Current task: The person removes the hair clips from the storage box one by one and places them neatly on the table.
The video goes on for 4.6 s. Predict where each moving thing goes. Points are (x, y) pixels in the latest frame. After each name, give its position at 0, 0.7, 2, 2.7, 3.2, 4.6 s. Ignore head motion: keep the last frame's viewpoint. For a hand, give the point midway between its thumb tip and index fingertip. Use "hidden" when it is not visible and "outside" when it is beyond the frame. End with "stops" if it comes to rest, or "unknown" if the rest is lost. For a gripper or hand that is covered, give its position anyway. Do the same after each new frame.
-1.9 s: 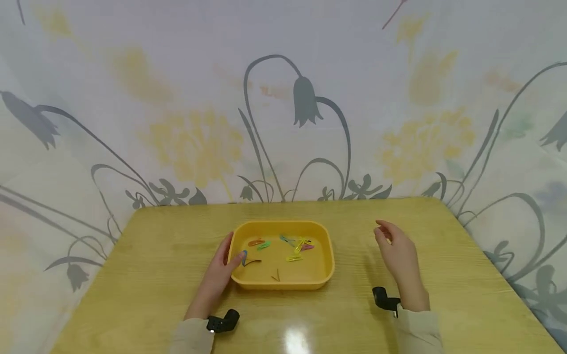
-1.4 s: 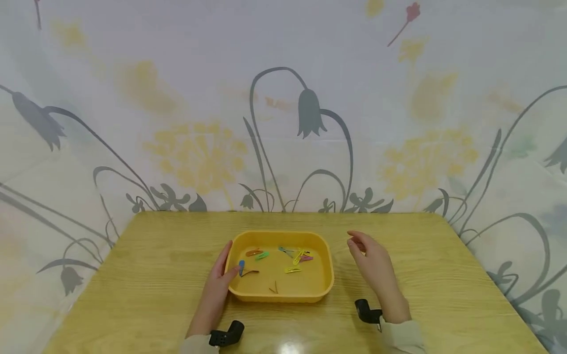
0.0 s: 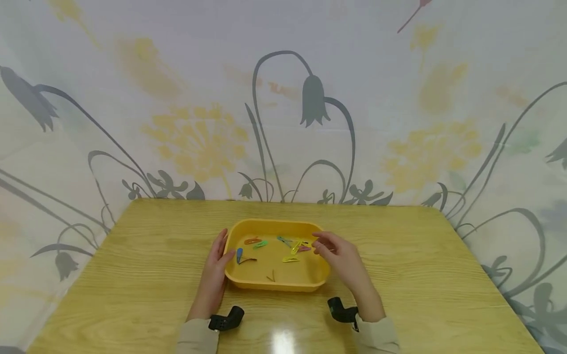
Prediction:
orange hair clip: (271, 276) (271, 276) (271, 276) (271, 276) hidden (280, 257)
right hand: (315, 238) (302, 244) (281, 264) (276, 271) (273, 279) (283, 258)

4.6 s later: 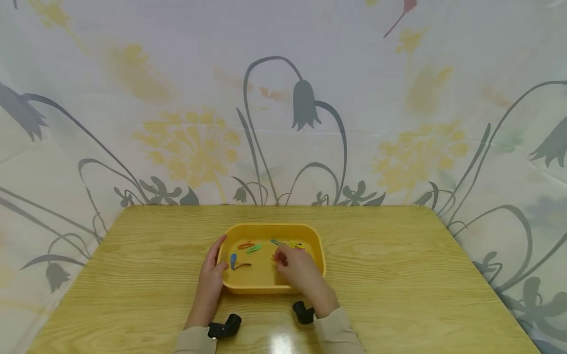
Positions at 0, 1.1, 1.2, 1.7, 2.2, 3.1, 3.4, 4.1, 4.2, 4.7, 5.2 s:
orange hair clip: (275, 260) (288, 244) (288, 244) (287, 247) (291, 246) (306, 243) (311, 242) (315, 244) (316, 243) (319, 242) (325, 241)
right hand: (278, 261) (292, 244) (293, 243) (293, 250) (298, 248) (313, 241) (317, 242) (321, 241) (322, 241) (325, 240) (332, 239)

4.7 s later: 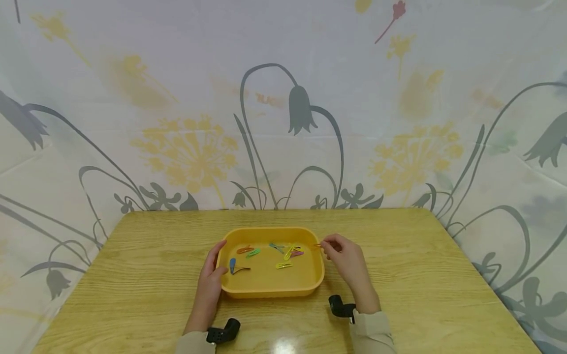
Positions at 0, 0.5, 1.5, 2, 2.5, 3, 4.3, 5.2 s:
orange hair clip: (317, 245) (323, 244) (332, 249) (334, 254) (336, 257) stops
right hand: (324, 242) (330, 242) (337, 246) (341, 250) (342, 253) (343, 257) (345, 259) (347, 250)

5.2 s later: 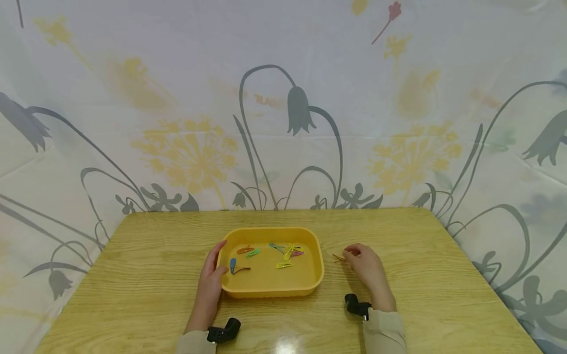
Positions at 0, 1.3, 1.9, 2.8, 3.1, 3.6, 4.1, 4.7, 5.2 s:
right hand: (346, 250) (314, 241) (298, 247) (288, 252) (289, 254) (287, 258) (287, 260) (286, 268) (285, 268)

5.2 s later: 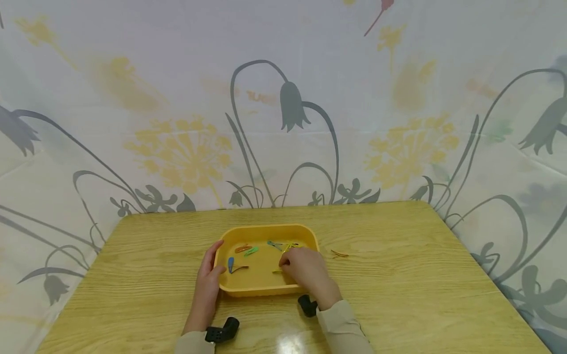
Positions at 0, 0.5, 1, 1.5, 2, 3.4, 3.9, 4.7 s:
yellow hair clip: (278, 271) (276, 259) (275, 254) (277, 251) (279, 247) (291, 241) (295, 238) (304, 236)
right hand: (283, 265) (281, 257) (282, 252) (284, 250) (286, 247) (297, 242) (303, 239) (312, 236)

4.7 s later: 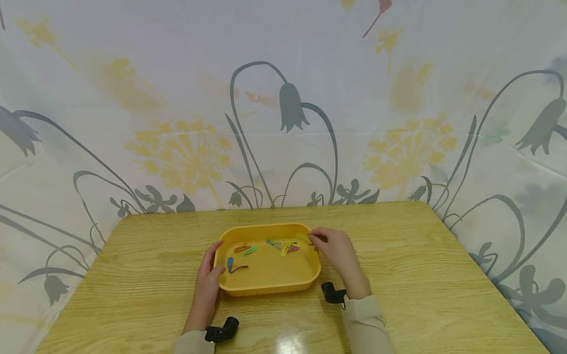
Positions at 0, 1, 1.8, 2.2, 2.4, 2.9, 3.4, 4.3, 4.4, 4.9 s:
yellow hair clip: (303, 236) (323, 234) (332, 236) (334, 241) (335, 241) (337, 244) (338, 247) stops
right hand: (311, 236) (329, 230) (339, 233) (340, 236) (341, 237) (344, 240) (346, 242) stops

